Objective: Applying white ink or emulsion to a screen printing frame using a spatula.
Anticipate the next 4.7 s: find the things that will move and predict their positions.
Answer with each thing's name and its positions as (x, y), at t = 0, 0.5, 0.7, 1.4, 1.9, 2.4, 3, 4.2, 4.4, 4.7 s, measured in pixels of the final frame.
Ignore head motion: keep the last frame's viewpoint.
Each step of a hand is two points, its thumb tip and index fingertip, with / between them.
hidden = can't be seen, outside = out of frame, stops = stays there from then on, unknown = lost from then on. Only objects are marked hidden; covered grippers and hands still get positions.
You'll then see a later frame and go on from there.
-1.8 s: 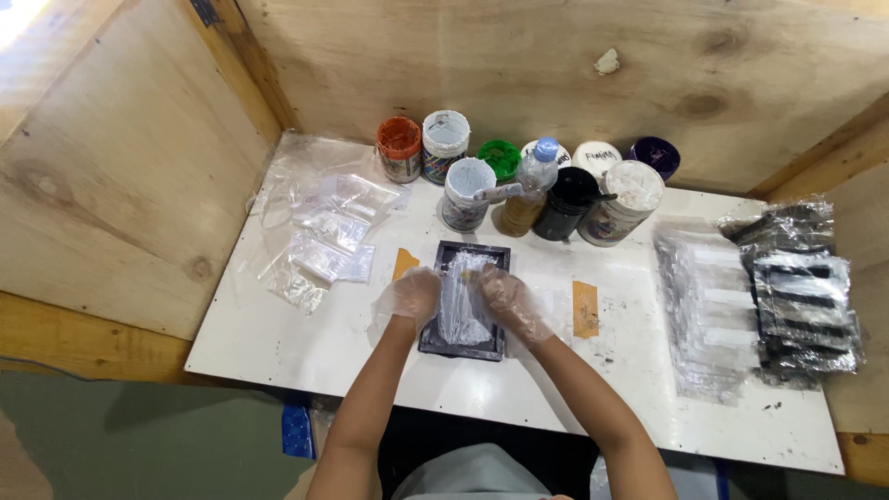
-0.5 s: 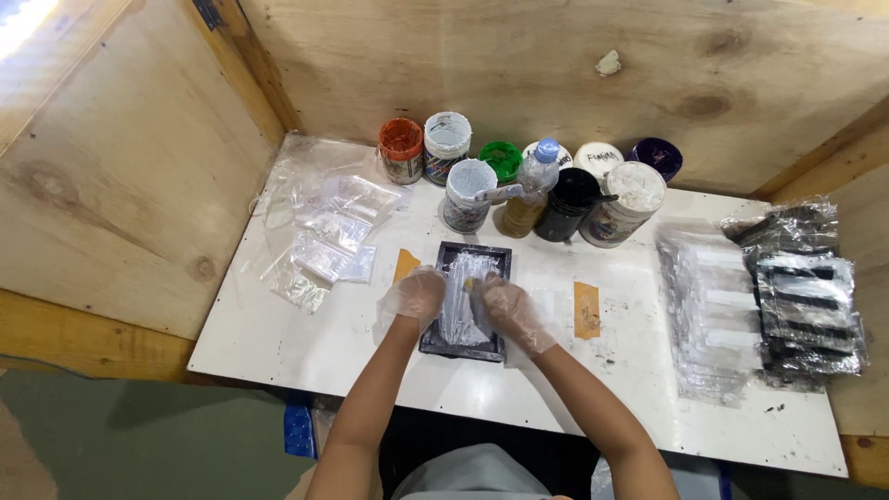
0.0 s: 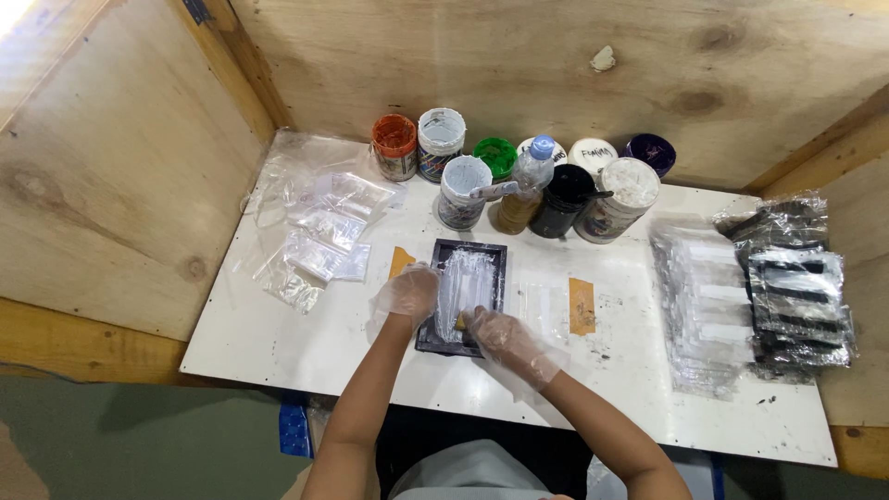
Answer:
small yellowish squeegee spatula: (463, 321) (466, 294) (461, 301) (464, 330) (458, 307) (462, 334) (460, 320) (465, 334) (465, 330) (478, 266)
right hand: (476, 323)/(480, 327) (467, 310)/(476, 314) (468, 309)/(471, 311) (480, 330)/(475, 332) (473, 312)/(467, 322) (474, 334)/(478, 332) (471, 320)/(477, 330) (484, 335)/(472, 331) (481, 319)/(475, 319) (474, 274)/(478, 281)

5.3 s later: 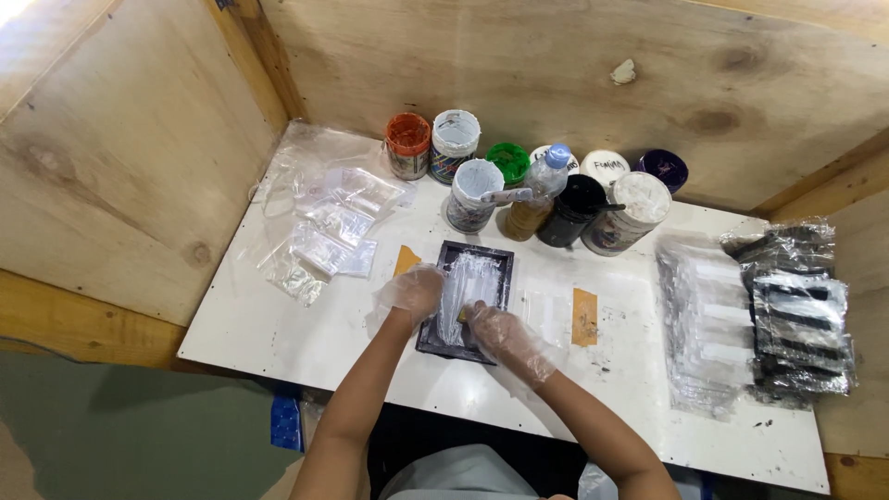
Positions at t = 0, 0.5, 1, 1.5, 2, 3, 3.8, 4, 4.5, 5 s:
dark screen printing frame with white ink: (465, 300) (467, 300) (466, 300) (463, 302) (461, 303) (466, 304) (456, 302) (457, 303) (413, 288) (391, 293)
small yellowish squeegee spatula: (465, 312) (454, 331) (455, 328) (469, 314) (478, 253) (452, 251) stops
clear plastic sheet with white stripes: (533, 310) (533, 310) (533, 310) (533, 310) (536, 313) (543, 319) (544, 322) (543, 321) (525, 318) (517, 320)
left hand: (430, 290)/(429, 288) (426, 287)/(426, 289) (431, 290)/(432, 288) (427, 286)/(427, 288) (421, 293)/(423, 296) (425, 312)/(419, 313) (432, 292)/(419, 278) (426, 294)/(414, 284) (383, 283)/(373, 276) (361, 290)/(348, 284)
right hand: (479, 323)/(475, 322) (476, 324)/(470, 315) (474, 331)/(478, 325) (481, 308)/(487, 306) (482, 249)/(482, 238) (597, 305)/(586, 300) (552, 310)/(548, 302) (559, 308)/(554, 303) (559, 312)/(558, 306) (555, 318)/(552, 304)

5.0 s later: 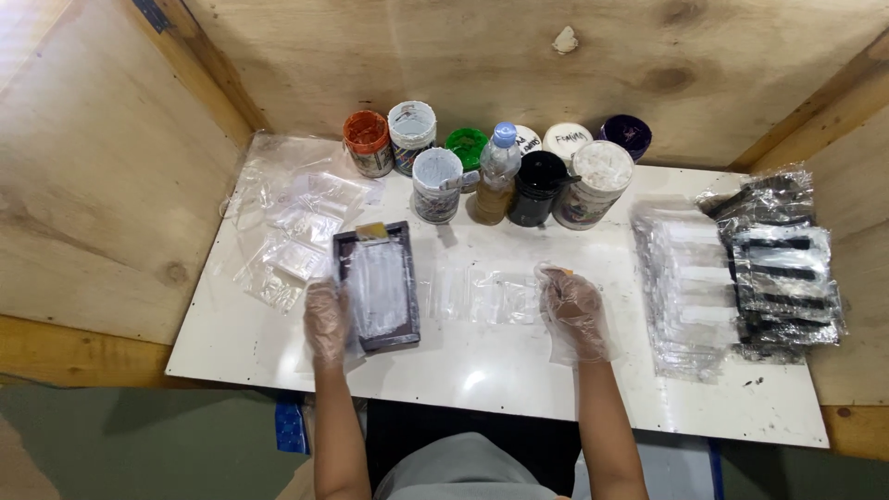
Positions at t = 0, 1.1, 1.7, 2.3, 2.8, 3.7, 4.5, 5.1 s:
dark screen printing frame with white ink: (378, 287) (417, 291) stops
small yellowish squeegee spatula: (371, 233) (371, 233) (371, 233) (379, 246) (377, 255) (375, 316) (377, 282) (358, 298)
clear plastic sheet with white stripes: (479, 296) (471, 291) (446, 297) stops
left hand: (347, 287)/(335, 283) (387, 283)/(378, 275) (391, 280)/(384, 269) (391, 292)/(386, 257) stops
right hand: (536, 292)/(532, 279) (542, 285)/(533, 276) (583, 263)/(578, 246) (431, 248)/(425, 227) (424, 260)/(423, 252) (434, 315)/(432, 305) (434, 281)/(441, 278) (404, 292)/(424, 303)

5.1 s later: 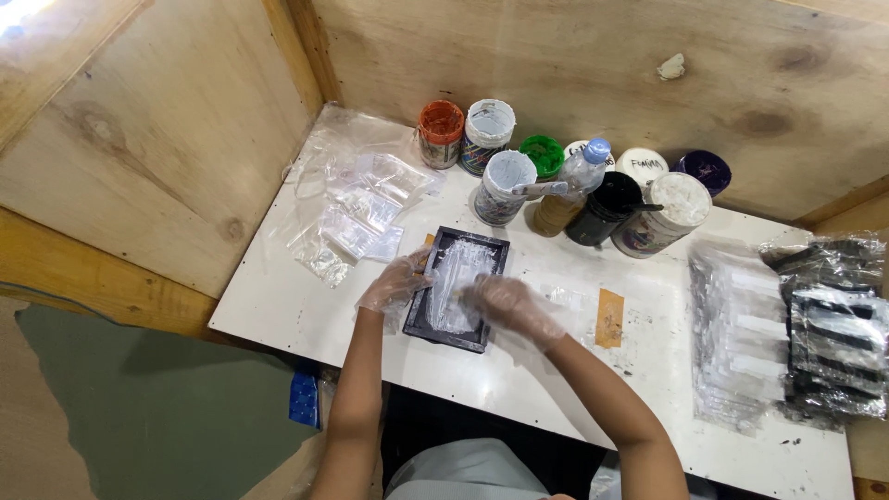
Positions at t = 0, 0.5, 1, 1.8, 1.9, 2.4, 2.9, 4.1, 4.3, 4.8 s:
small yellowish squeegee spatula: (464, 294) (465, 282) (460, 308) (444, 280) (445, 293) (479, 249) (454, 257) (466, 267) (460, 295) (467, 281)
right hand: (454, 289)/(471, 303) (465, 274)/(471, 287) (462, 307)/(472, 323) (462, 286)/(465, 279) (465, 295)/(467, 290) (465, 275)/(470, 272) (447, 279)/(454, 277) (463, 271)/(480, 274) (468, 291)/(477, 297) (464, 284)/(467, 295)

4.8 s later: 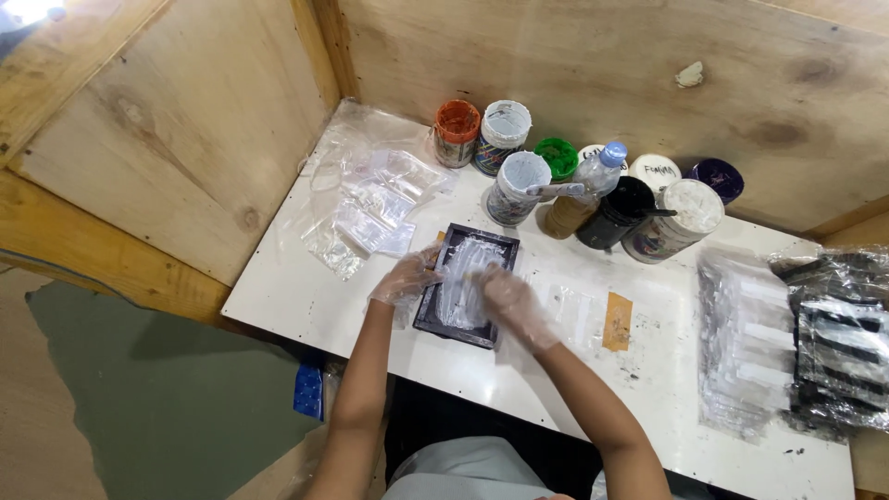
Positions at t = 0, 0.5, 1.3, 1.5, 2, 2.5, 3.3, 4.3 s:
dark screen printing frame with white ink: (467, 285) (467, 287) (468, 285) (467, 283) (463, 287) (466, 284) (465, 288) (450, 277)
small yellowish squeegee spatula: (478, 278) (470, 279) (466, 295) (460, 313) (472, 243) (489, 230) (519, 231) (519, 231)
clear plastic sheet with white stripes: (565, 310) (565, 310) (565, 310) (565, 310) (565, 310) (565, 310) (565, 310) (597, 308)
left hand: (444, 278)/(443, 244) (446, 277)/(445, 244) (445, 276)/(445, 242) (445, 276)/(444, 243) (442, 279)/(443, 245) (443, 278)/(441, 247) (447, 278)/(446, 250) (435, 269)/(430, 260)
right hand: (476, 280)/(478, 291) (459, 286)/(474, 293) (474, 297)/(489, 298) (481, 321)/(480, 319) (478, 248)/(482, 239) (494, 233)/(496, 223) (647, 298)/(664, 279) (607, 309)/(597, 303)

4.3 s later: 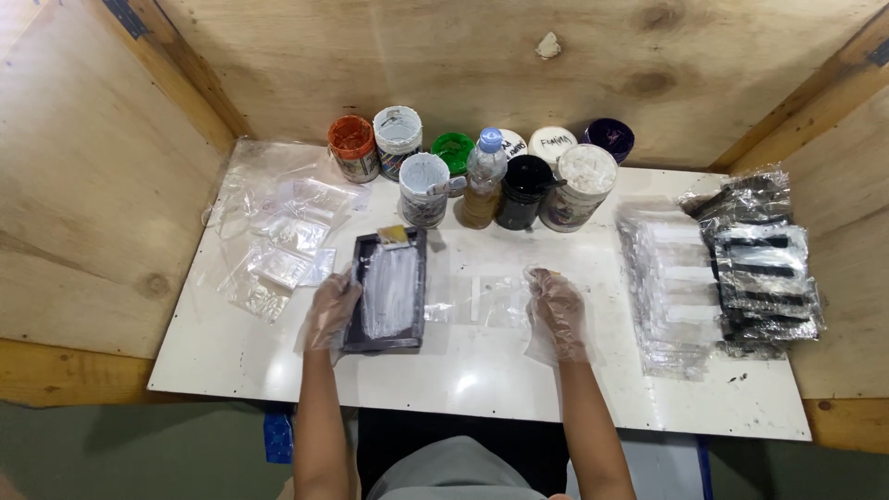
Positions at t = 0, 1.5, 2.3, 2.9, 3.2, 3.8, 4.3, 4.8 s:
dark screen printing frame with white ink: (386, 290) (347, 306) (338, 300) stops
clear plastic sheet with white stripes: (478, 299) (464, 295) (502, 285) (510, 285) (525, 285) (658, 256) (716, 247) (722, 250)
left hand: (360, 288)/(357, 280) (309, 295)/(314, 294) (427, 244)/(428, 250) (443, 257)/(435, 262) (450, 256)/(446, 254) (581, 231)/(571, 229) (678, 164)/(667, 168) (694, 163)/(685, 156)
right hand: (532, 287)/(523, 283) (558, 272)/(552, 261) (593, 270)/(583, 260) (602, 263)/(594, 258) (603, 266)/(602, 258) (716, 301)/(718, 295) (739, 347)/(760, 353) (710, 327)/(735, 324)

